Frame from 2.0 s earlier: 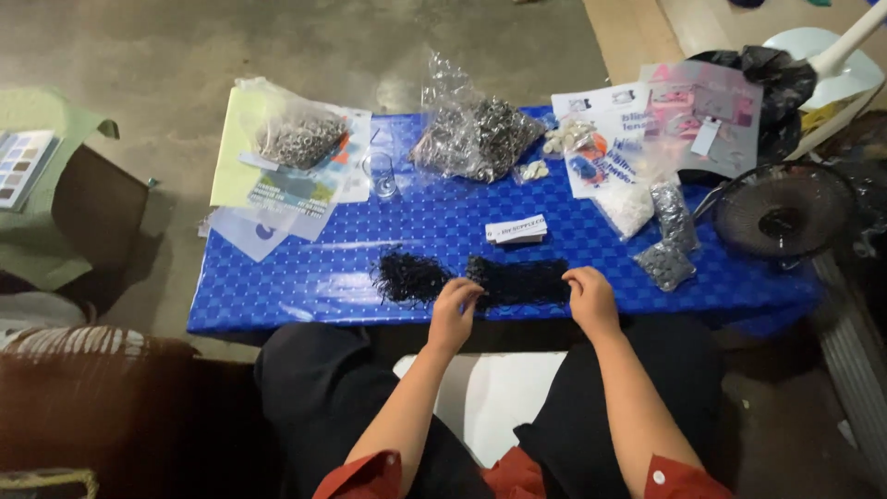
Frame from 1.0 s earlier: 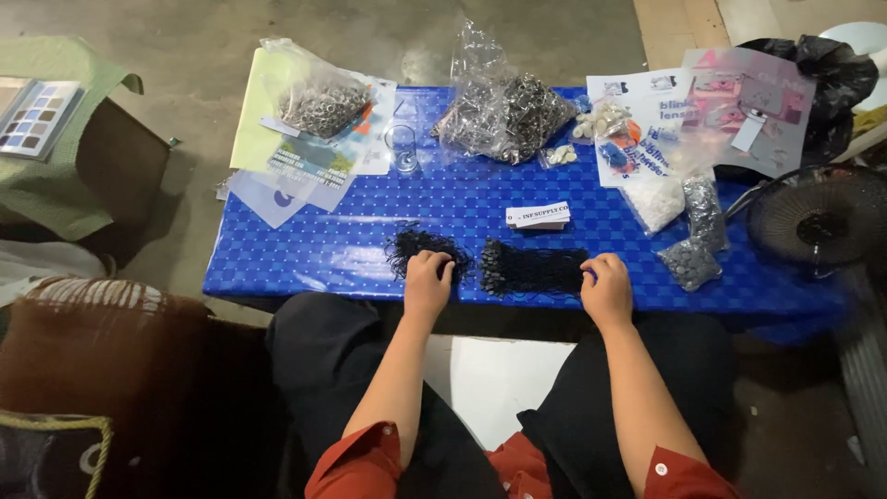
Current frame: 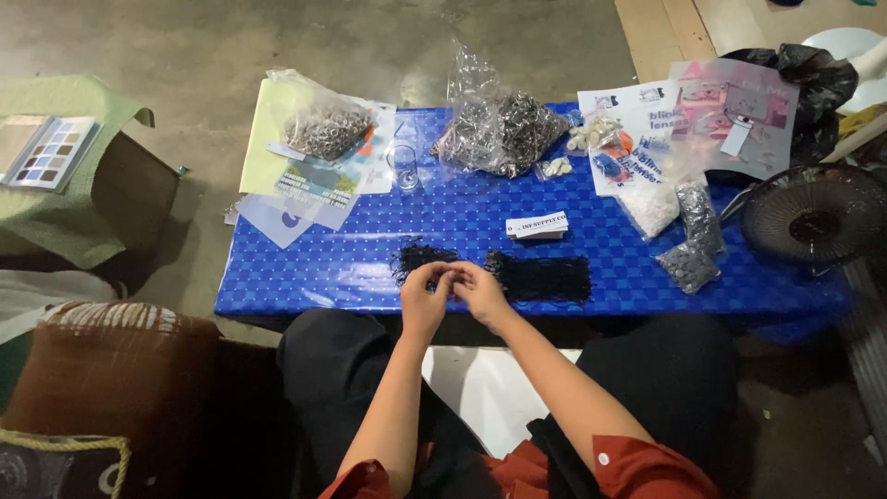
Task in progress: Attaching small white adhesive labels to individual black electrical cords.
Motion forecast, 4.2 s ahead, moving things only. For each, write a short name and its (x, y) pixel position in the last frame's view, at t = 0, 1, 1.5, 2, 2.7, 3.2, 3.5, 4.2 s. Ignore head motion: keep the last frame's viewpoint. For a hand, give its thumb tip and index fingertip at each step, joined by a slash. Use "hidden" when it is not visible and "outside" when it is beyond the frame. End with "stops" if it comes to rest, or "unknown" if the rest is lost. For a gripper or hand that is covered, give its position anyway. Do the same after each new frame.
thin black cord: (452, 274) (525, 269) (535, 288) hidden hidden hidden hidden hidden
thin black cord: hidden hidden hidden hidden (458, 273) (457, 268) (487, 279) (503, 278)
left hand: (451, 274)/(452, 270) (473, 268)/(473, 266) (486, 286)/(484, 282) (460, 280)/(462, 271) (467, 278)/(456, 273) (457, 268)/(457, 264) (483, 281)/(486, 278) (464, 275)/(466, 271)
right hand: (450, 286)/(443, 265) (579, 266)/(577, 268) (587, 288)/(585, 289) (585, 285)/(583, 276) (548, 281)/(539, 281) (544, 283)/(535, 285) (517, 289)/(516, 259) (541, 283)/(536, 279)

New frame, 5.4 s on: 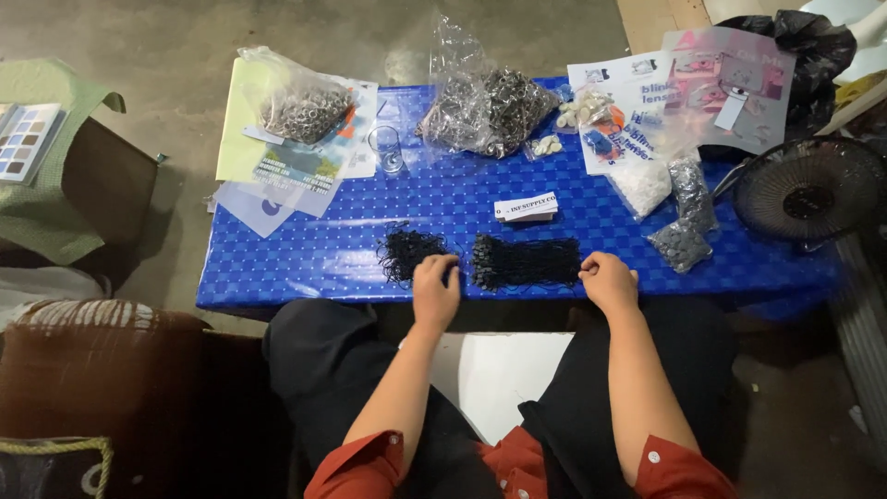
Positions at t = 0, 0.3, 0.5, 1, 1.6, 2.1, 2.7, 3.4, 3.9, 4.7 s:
thin black cord: hidden hidden hidden hidden (447, 258) (487, 281) (513, 253) (531, 250) hidden hidden
left hand: (455, 269)/(457, 260) (429, 272)/(435, 264) (442, 262)/(452, 249) (448, 270)/(448, 256) (451, 262)/(451, 259) (485, 281)/(484, 278) (467, 251)/(464, 242) (446, 245)/(448, 235) (442, 246)/(442, 239) (478, 281)/(481, 275)
right hand: (583, 274)/(582, 270) (583, 273)/(581, 270) (582, 273)/(579, 269) (580, 271)/(576, 269) (568, 256)/(561, 255) (488, 297)/(482, 287) (562, 257)/(562, 255) (581, 254)/(579, 248) (583, 254)/(578, 248) (484, 288)/(483, 273)

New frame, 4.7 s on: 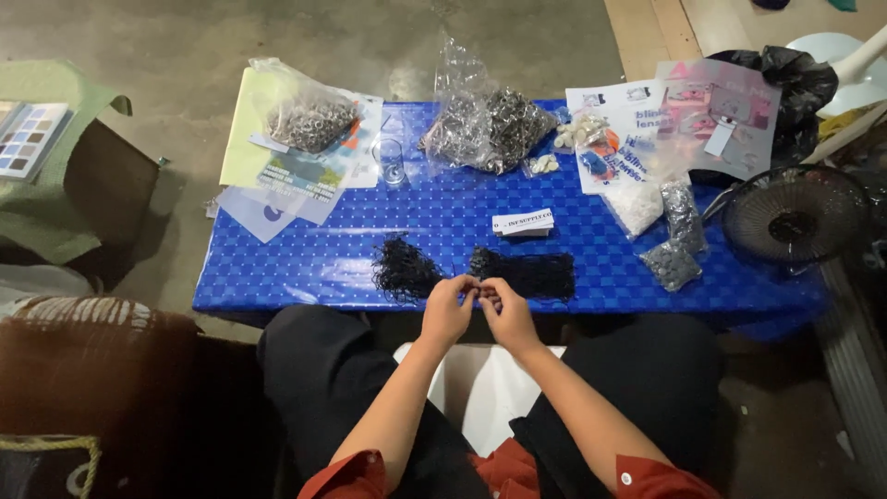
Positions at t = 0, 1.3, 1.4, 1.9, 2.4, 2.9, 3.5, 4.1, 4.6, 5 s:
tangled pile of black cords: (406, 269) (406, 269) (406, 269) (406, 269) (435, 280) (418, 260) stops
thin black cord: (477, 284) (472, 276) (475, 281) (475, 287) (467, 289) (464, 295) (494, 267) (522, 264) hidden hidden
left hand: (474, 293)/(478, 287) (448, 286)/(454, 278) (463, 281)/(468, 279) (472, 282)/(473, 283) (433, 267)/(438, 269) (428, 271)/(428, 272) (437, 260)/(440, 263) (451, 268)/(455, 262) (466, 283)/(469, 280) (514, 267)/(501, 263)
right hand: (480, 300)/(480, 285) (489, 284)/(493, 282) (490, 286)/(493, 283) (480, 295)/(482, 289) (484, 300)/(477, 291) (476, 303)/(471, 298) (544, 275)/(538, 271) (578, 273)/(575, 267) (579, 273)/(575, 267) (565, 277)/(562, 274)

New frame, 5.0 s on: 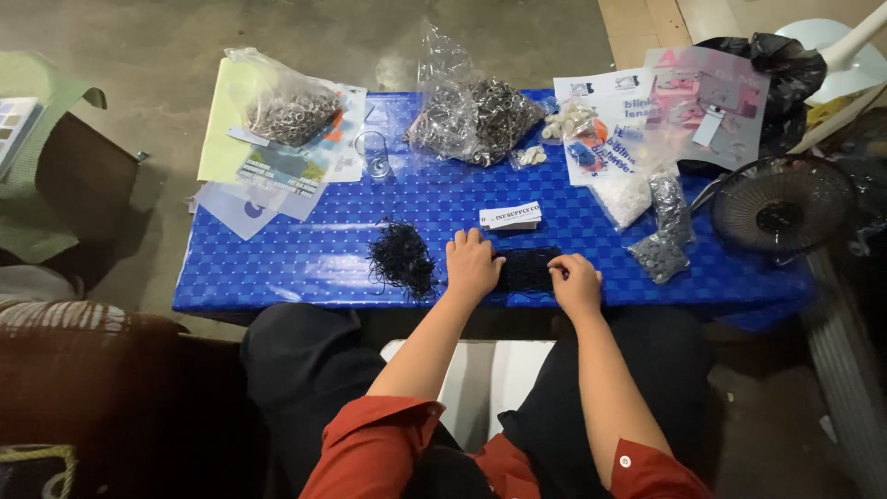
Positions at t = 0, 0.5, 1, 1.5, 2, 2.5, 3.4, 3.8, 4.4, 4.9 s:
thin black cord: hidden hidden hidden hidden (449, 267) (453, 276) (496, 276) (495, 293) (490, 303) (504, 269)
left hand: (500, 262)/(487, 258) (473, 258)/(468, 254) (439, 293)/(439, 284) (442, 293)/(439, 285) (455, 270)/(451, 268) (438, 295)/(440, 261) (405, 265)/(402, 249) (494, 306)/(500, 286) (495, 316)/(490, 305) (465, 272)/(462, 269)
right hand: (552, 270)/(549, 267) (551, 271)/(547, 269) (551, 263)/(547, 262) (541, 266)/(536, 266) (514, 271)/(513, 253) (466, 272)/(459, 267) (517, 267)/(512, 256) (491, 294)/(496, 245) (491, 305)/(490, 301) (540, 271)/(540, 271)

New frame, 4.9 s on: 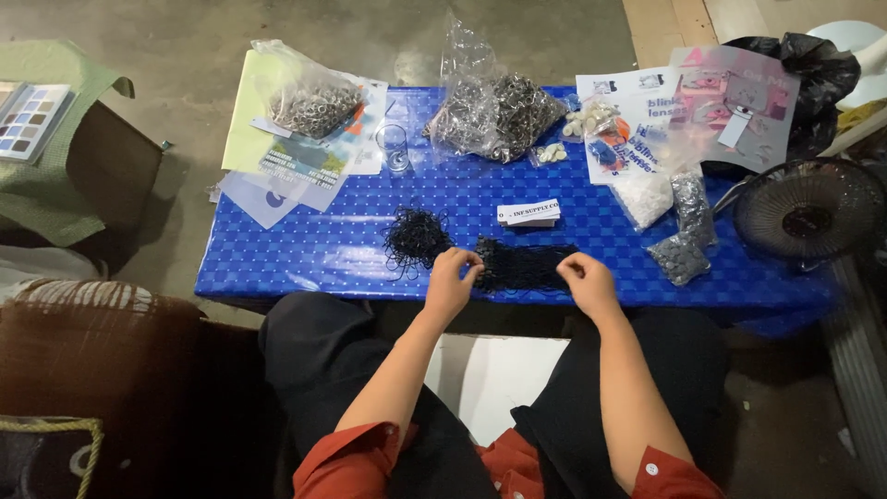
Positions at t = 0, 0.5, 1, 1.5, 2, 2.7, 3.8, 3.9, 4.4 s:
thin black cord: hidden hidden hidden (449, 267) (475, 277) (502, 269) (521, 282) (523, 286) (525, 272)
left hand: (482, 267)/(479, 264) (483, 264)/(481, 259) (431, 249)/(432, 243) (452, 269)/(454, 264) (473, 287)/(477, 282) (437, 274)/(443, 259) (512, 293)/(514, 272) (527, 301)/(528, 279) (493, 275)/(494, 271)
right hand: (557, 270)/(557, 269) (571, 268)/(575, 270) (572, 266)/(571, 264) (525, 271)/(521, 270) (480, 281)/(480, 280) (534, 270)/(530, 267) (533, 288)/(527, 285) (525, 289)/(521, 288) (556, 269)/(552, 272)

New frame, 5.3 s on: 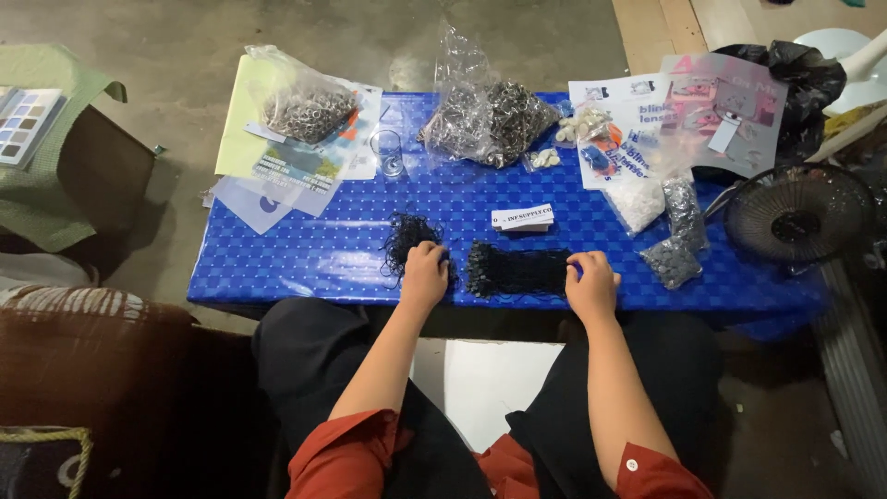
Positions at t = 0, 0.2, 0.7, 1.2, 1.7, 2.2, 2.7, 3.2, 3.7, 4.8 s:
thin black cord: hidden hidden (447, 267) (462, 275) (476, 275) (516, 270) (501, 278) (497, 272) (525, 269) hidden
left hand: (445, 263)/(445, 252) (443, 265)/(442, 261) (449, 271)/(449, 267) (460, 279)/(463, 275) (442, 274)/(446, 271) (438, 274)/(440, 267) (502, 280)/(501, 276) (467, 272)/(469, 275) (478, 272)/(475, 276) (449, 280)/(449, 275)
right hand: (571, 266)/(569, 262) (565, 267)/(561, 263) (539, 272)/(532, 272) (472, 288)/(470, 271) (497, 276)/(501, 268) (546, 264)/(548, 260) (505, 289)/(490, 267) (526, 273)/(524, 276) (579, 271)/(578, 271) (554, 265)/(549, 265)

